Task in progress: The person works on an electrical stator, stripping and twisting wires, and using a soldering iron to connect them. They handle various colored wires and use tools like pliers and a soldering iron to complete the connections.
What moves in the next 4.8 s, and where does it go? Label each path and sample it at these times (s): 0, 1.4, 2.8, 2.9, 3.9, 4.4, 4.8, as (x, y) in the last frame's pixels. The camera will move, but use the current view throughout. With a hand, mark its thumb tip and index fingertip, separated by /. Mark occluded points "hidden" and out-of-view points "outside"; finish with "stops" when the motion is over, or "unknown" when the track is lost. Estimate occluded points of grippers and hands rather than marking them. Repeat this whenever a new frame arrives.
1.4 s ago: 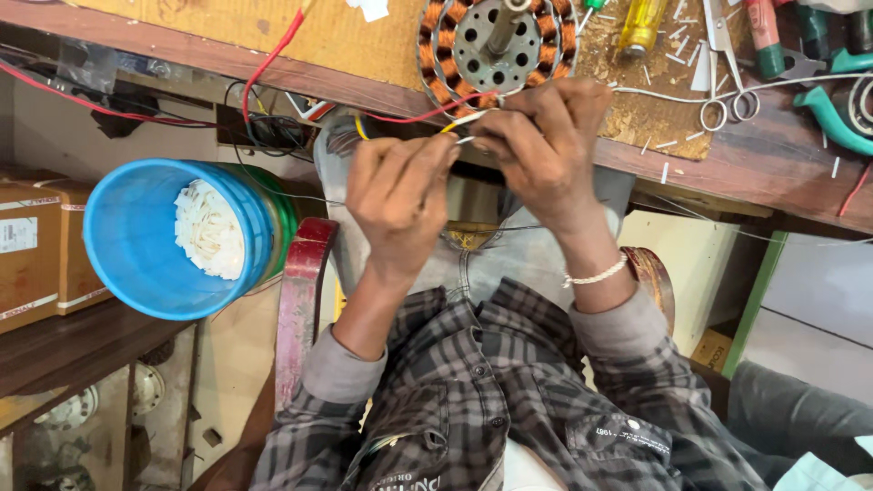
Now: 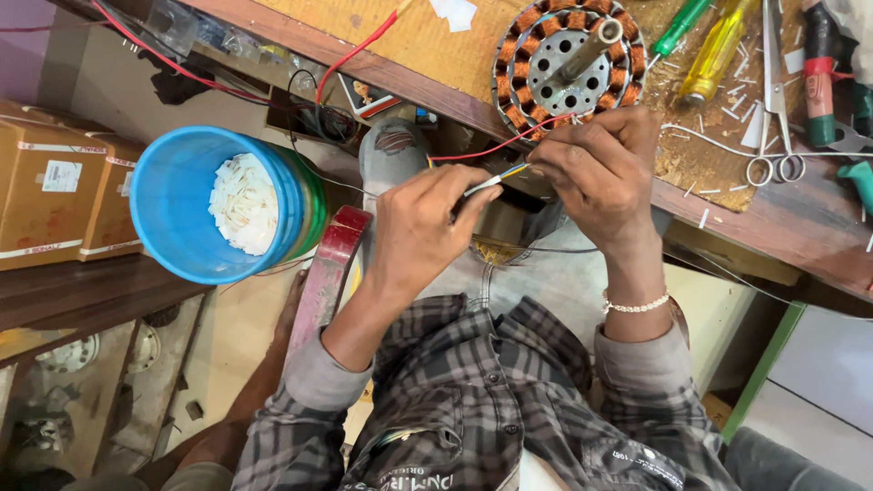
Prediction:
yellow and blue lead wire pair: (514, 170) (523, 175) (455, 190) stops
white insulating sleeve: (482, 185) (516, 170) stops
left hand: (497, 190)/(483, 173) (506, 182)/(500, 168) outside outside outside unknown
right hand: (530, 161)/(541, 153) (535, 163)/(545, 154) (685, 128)/(683, 128) (700, 120)/(694, 127) (740, 86)/(723, 108) (740, 82)/(720, 99) (750, 112)/(732, 122)

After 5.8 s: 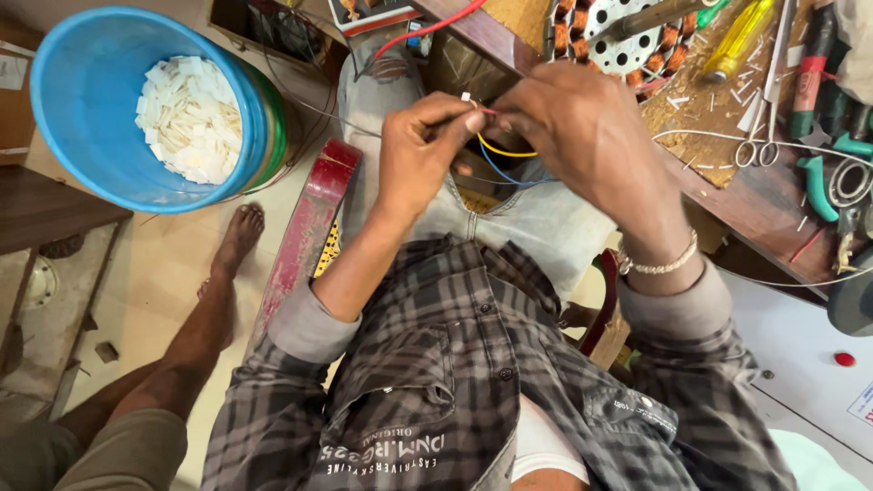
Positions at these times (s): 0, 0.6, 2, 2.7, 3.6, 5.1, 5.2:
red lead wire: (488, 112) (510, 126) (531, 109) (512, 112) (524, 120) (505, 155) (506, 154)
white insulating sleeve: (467, 98) (489, 93) (400, 64) (491, 95) (500, 109) (508, 154) (503, 147)
left hand: (478, 115)/(487, 117) (493, 116)/(508, 99) (448, 87)/(451, 56) (528, 117)/(529, 81) (518, 122)/(512, 84) (506, 154)/(518, 148) (503, 147)/(514, 139)
right hand: (506, 116)/(506, 104) (528, 142)/(532, 123) (563, 107)/(578, 98) (541, 121)/(550, 110) (559, 118)/(579, 112) (536, 156)/(552, 141) (537, 155)/(555, 140)

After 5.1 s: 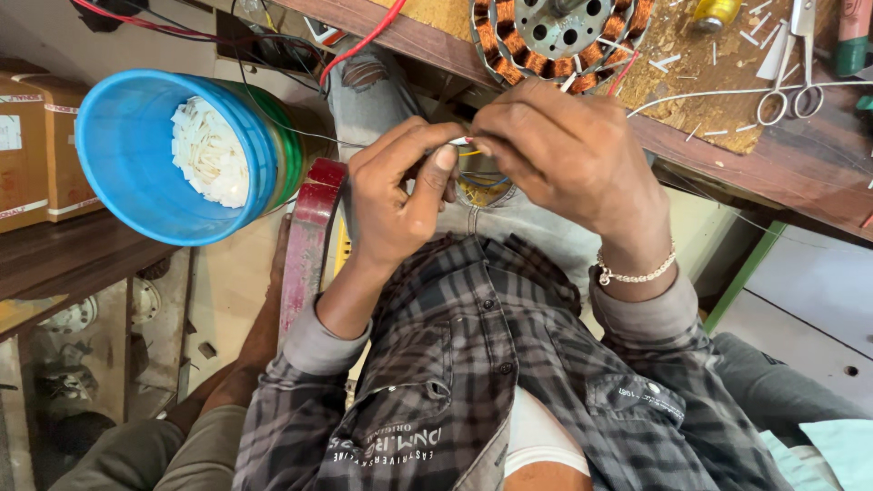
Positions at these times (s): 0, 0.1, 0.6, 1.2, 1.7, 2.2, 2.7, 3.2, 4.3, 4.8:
red lead wire: (471, 139) (472, 137) (480, 126) (476, 128) (470, 134) (495, 137) (437, 140) (418, 64) hidden hidden
white insulating sleeve: (457, 142) (449, 136) (460, 130) (456, 137) (455, 140) (470, 146) (468, 133) (507, 66) (569, 60) (546, 50)
left hand: (447, 144)/(461, 135) (443, 138)/(453, 127) (448, 136)/(461, 118) (452, 141)/(456, 121) (458, 143)/(465, 129) (472, 148)/(470, 130) (432, 141)/(436, 129) (356, 68)/(350, 57) (557, 53)/(557, 37) (550, 47)/(544, 36)
right hand: (479, 140)/(486, 122) (475, 140)/(482, 122) (490, 133)/(500, 116) (495, 140)/(505, 110) (492, 142)/(501, 119) (501, 141)/(520, 117) (480, 136)/(504, 105) (562, 81)/(588, 30) (562, 71)/(587, 52) (562, 67)/(591, 48)

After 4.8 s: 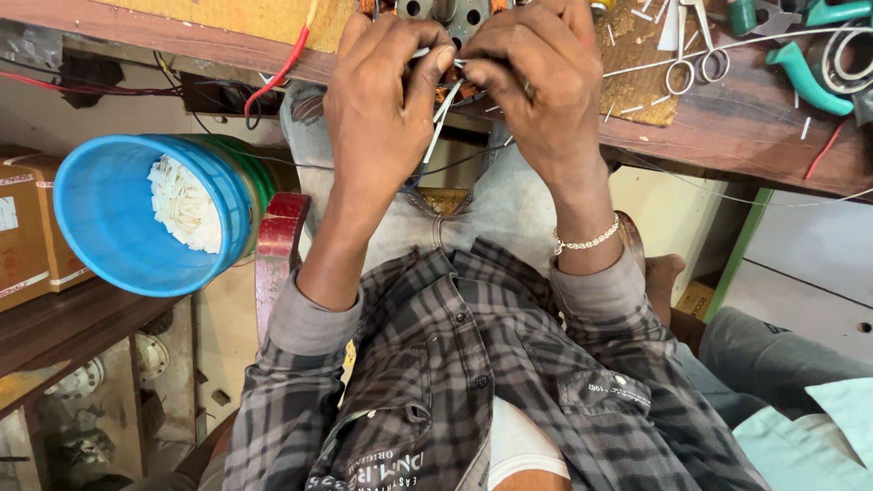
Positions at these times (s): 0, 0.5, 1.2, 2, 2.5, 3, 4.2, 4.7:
white insulating sleeve: (436, 57) (414, 72) (423, 78) (453, 67) (457, 74) (459, 68) (450, 65) (455, 60)
left hand: (443, 53)/(434, 44) (436, 74)/(421, 41) (440, 85)/(428, 61) (439, 79)/(434, 51) (442, 95)/(442, 61) (450, 83)/(427, 76) (437, 86)/(435, 56) (440, 80)/(443, 54)
right hand: (459, 70)/(478, 48) (470, 57)/(485, 41) (478, 66)/(485, 40) (475, 76)/(483, 49) (475, 80)/(483, 52) (479, 77)/(487, 51) (470, 76)/(483, 47) (470, 73)/(485, 53)

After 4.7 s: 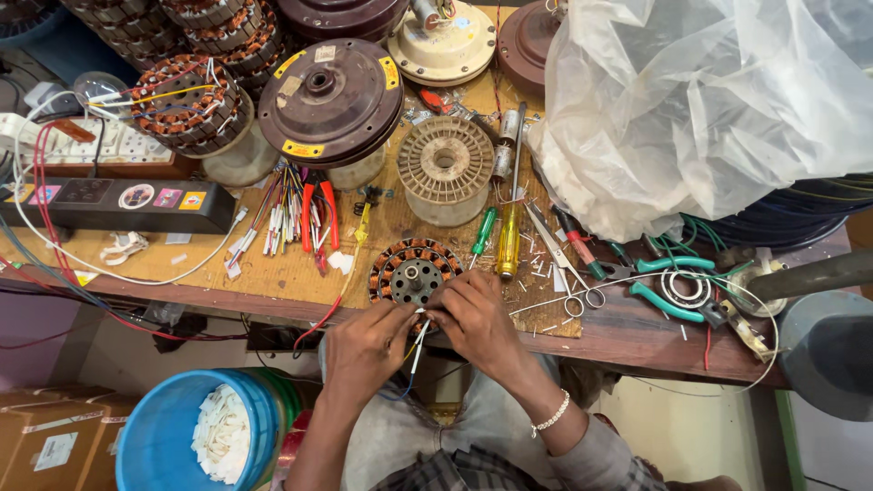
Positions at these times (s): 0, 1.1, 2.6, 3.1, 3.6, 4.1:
left hand: (412, 321)/(412, 308) (414, 316)/(413, 307) (391, 328)/(390, 310) (393, 327)/(393, 310) (393, 321)/(393, 305) (396, 324)/(392, 313)

